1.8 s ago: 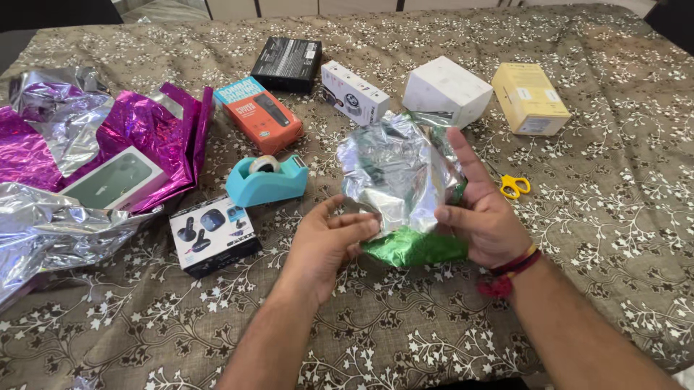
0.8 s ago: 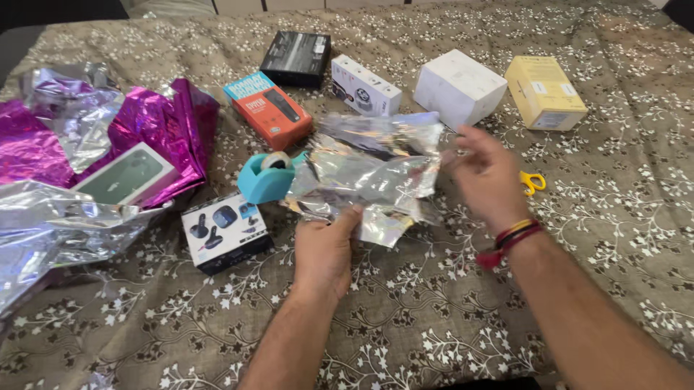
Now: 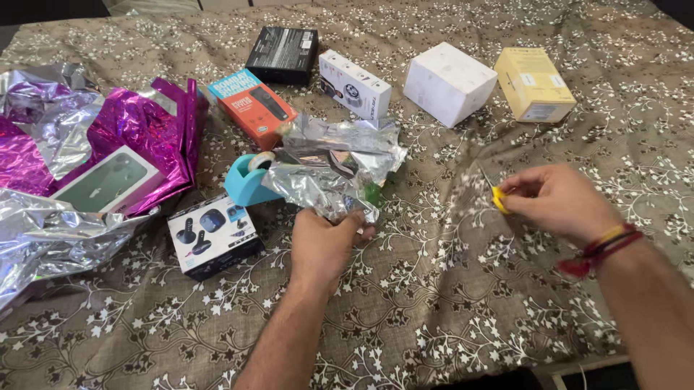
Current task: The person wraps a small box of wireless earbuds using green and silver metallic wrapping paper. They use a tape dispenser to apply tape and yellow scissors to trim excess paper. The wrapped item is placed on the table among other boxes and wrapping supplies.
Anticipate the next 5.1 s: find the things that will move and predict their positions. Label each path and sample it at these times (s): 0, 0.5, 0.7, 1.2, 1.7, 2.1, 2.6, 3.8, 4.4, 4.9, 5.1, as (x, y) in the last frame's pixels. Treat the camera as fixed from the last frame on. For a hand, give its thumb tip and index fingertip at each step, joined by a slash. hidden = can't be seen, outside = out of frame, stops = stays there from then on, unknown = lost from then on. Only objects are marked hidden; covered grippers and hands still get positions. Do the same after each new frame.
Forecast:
green and silver foil sheet: (334, 168) (328, 161) (320, 161) (313, 156) (284, 154) (273, 150) (272, 145) (285, 153) (316, 144) (291, 138) (294, 148)
yellow-handled scissors: (498, 195) (537, 197) (469, 186) (386, 226) (355, 247) (357, 246) (360, 245) (367, 242) (368, 239) (365, 234) (362, 235)
left hand: (360, 214)/(361, 210) (343, 199)/(354, 204) (341, 197)/(345, 195) (351, 202)/(349, 200) (345, 195)/(339, 189) (345, 198)/(340, 197) (348, 200)/(345, 198) (357, 210)/(353, 206) (352, 218)/(358, 204) (355, 213)/(359, 198) (355, 212)/(361, 198)
right hand: (503, 205)/(499, 192) (532, 197)/(530, 187) (469, 195)/(460, 181) (386, 219)/(377, 221) (348, 252)/(346, 250) (351, 249)/(347, 254) (355, 251)/(349, 247) (364, 246)/(356, 243) (364, 245)/(356, 237) (358, 235)/(356, 249) (354, 234)/(351, 248)

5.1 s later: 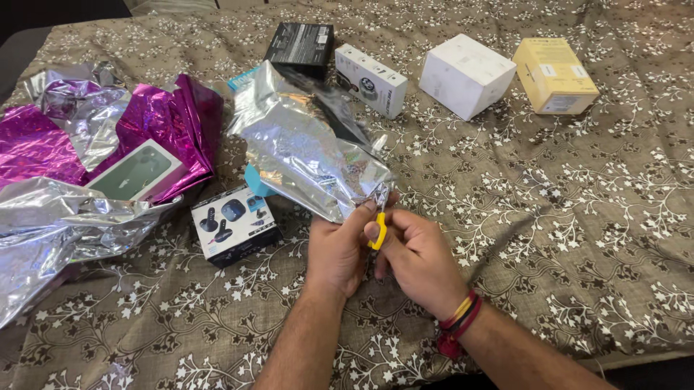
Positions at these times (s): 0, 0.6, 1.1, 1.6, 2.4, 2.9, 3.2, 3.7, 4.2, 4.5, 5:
green and silver foil sheet: (309, 141) (313, 130) (318, 144) (324, 148) (333, 149) (321, 163) (327, 168) (337, 167) (345, 173) (353, 180) (344, 175)
yellow-handled scissors: (380, 224) (389, 224) (386, 220) (387, 215) (395, 209) (405, 241) (455, 199) (428, 198) (471, 253) (479, 247) (467, 240)
left hand: (370, 204)/(375, 191) (368, 208)/(365, 200) (366, 200)/(359, 193) (369, 201)/(365, 191) (367, 206)/(360, 192) (365, 202)/(360, 190) (364, 216)/(352, 194) (343, 219)/(344, 181) (343, 221)/(353, 186) (352, 226)/(354, 187) (353, 216)/(358, 186)
right hand: (369, 226)/(366, 240) (379, 228)/(385, 216) (377, 222)/(386, 216) (379, 213)/(388, 214) (384, 207)/(391, 204) (396, 241)/(391, 249) (454, 188)/(442, 195) (413, 207)/(413, 194) (474, 264)/(465, 263) (490, 262)/(474, 252) (469, 264)/(462, 252)

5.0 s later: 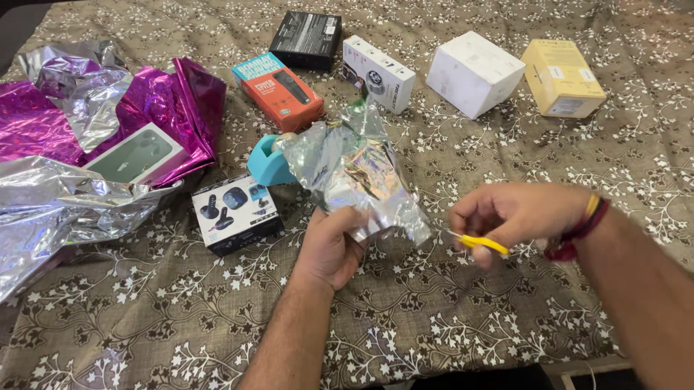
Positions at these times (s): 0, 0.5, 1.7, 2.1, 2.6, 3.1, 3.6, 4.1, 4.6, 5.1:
green and silver foil sheet: (352, 171) (358, 165) (342, 156) (338, 157) (344, 157) (349, 149) (354, 153) (355, 160) (334, 179) (332, 176)
yellow-handled scissors: (474, 242) (448, 287) (426, 240) (417, 212) (432, 210) (441, 169) (419, 190) (456, 196) (470, 180) (413, 248)
left hand: (360, 213)/(366, 183) (380, 204)/(385, 196) (392, 206)/(394, 211) (387, 216)/(385, 199) (367, 220)/(374, 198) (340, 197)/(345, 214) (359, 154)/(346, 180) (401, 228)/(409, 210) (394, 211)/(389, 202) (383, 200)/(380, 194)
right hand: (476, 265)/(468, 253) (456, 296)/(425, 301) (450, 223)/(411, 251) (418, 202)/(414, 205) (432, 197)/(424, 195) (426, 173)/(438, 158) (403, 200)/(412, 182) (443, 210)/(442, 188) (458, 184)/(450, 175) (399, 265)/(422, 251)

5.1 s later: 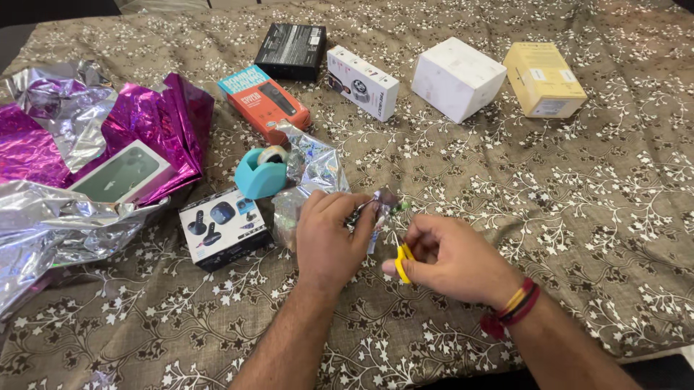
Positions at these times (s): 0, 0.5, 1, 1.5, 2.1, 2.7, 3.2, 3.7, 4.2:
green and silver foil sheet: (318, 186) (322, 187) (327, 190) (334, 190) (338, 191) (340, 191) (341, 190) (342, 186) (343, 182)
yellow-handled scissors: (402, 255) (400, 240) (419, 241) (420, 240) (425, 247) (409, 206) (443, 184) (431, 192) (518, 163)
left hand: (370, 208)/(367, 202) (376, 212)/(369, 208) (380, 223)/(380, 216) (380, 224)/(380, 216) (378, 228)/(391, 218) (379, 229)/(391, 218) (385, 232)/(386, 206) (393, 236)/(415, 212) (397, 225)/(401, 195)
right hand: (389, 273)/(411, 257) (392, 261)/(402, 247) (415, 262)/(420, 235) (421, 250)/(420, 239) (430, 259)/(427, 250) (402, 221)/(400, 197) (432, 192)/(435, 179) (430, 204)/(433, 187) (526, 171)/(532, 170)

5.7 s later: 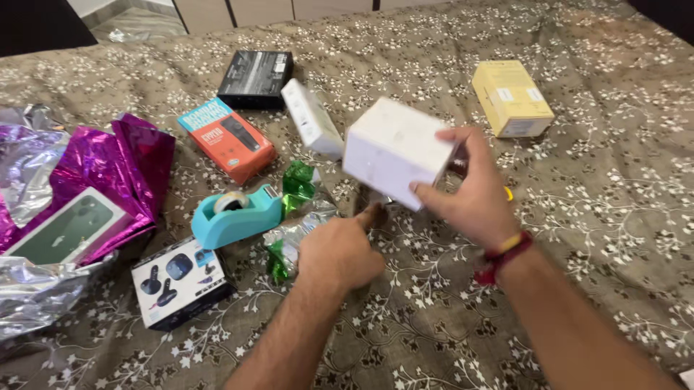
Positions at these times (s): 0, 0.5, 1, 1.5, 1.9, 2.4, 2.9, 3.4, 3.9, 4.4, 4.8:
green and silver foil sheet: (301, 220) (306, 219) (307, 220) (307, 221) (320, 235) (333, 236) (337, 268) (321, 281) (357, 255) (375, 259) (357, 254)
plain white box: (399, 152) (420, 144) (427, 133) (377, 157) (392, 146) (395, 153) stops
slim white smartwatch box: (312, 119) (298, 136) stops
small foil scrap: (385, 202) (373, 174) hidden hidden hidden hidden hidden hidden hidden hidden hidden
left hand: (366, 258)/(376, 209) (356, 252)/(353, 209) (356, 257)/(358, 213) (360, 257)/(364, 237) (319, 248)/(303, 206) (301, 260)/(273, 232) (307, 253)/(311, 244) (321, 264)/(317, 238) (300, 246)/(308, 229) (344, 264)/(354, 236) (375, 294)/(354, 239)
right hand: (416, 192)/(441, 141) (426, 183)/(452, 139) (419, 176)/(443, 114) (391, 191)/(403, 138) (385, 182)/(403, 149) (354, 248)/(352, 187) (391, 237)/(355, 206) (315, 263)/(306, 241) (405, 226)/(390, 205) (428, 246)/(419, 186) (439, 261)/(420, 219)

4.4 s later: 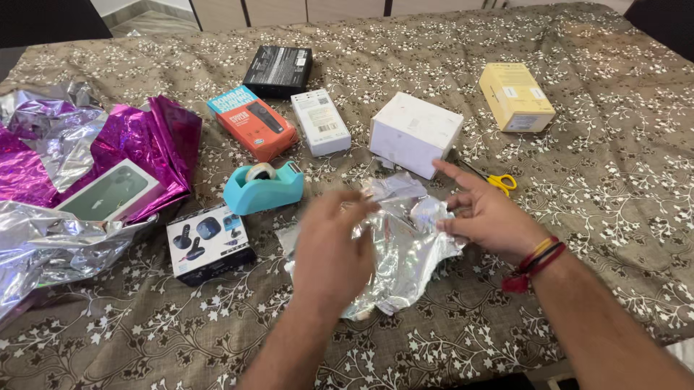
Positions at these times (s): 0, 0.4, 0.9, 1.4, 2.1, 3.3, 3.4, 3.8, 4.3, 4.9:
green and silver foil sheet: (388, 241) (372, 234) (361, 235) (347, 239) (348, 238) (336, 252) (329, 251) (332, 252) (340, 257) (335, 252)
black and white earbuds box: (211, 243) (211, 243) (211, 243) (214, 238) (242, 208) (372, 231) (366, 237) (369, 236) (358, 235) (358, 235)
left hand: (365, 235)/(375, 210) (390, 267)/(372, 218) (388, 264)/(358, 208) (243, 272)/(194, 184) (267, 245)/(234, 171) (303, 244)/(286, 244) (299, 239)/(283, 242) (307, 217)/(295, 222) (323, 211)/(318, 216) (323, 236)/(311, 207)
right hand: (439, 228)/(432, 173) (448, 243)/(432, 203) (375, 235)/(373, 212) (372, 240)/(373, 222) (361, 265)/(363, 229) (389, 259)/(388, 214) (386, 263)/(383, 218) (389, 270)/(382, 225) (378, 271)/(369, 225) (374, 271)/(365, 223)

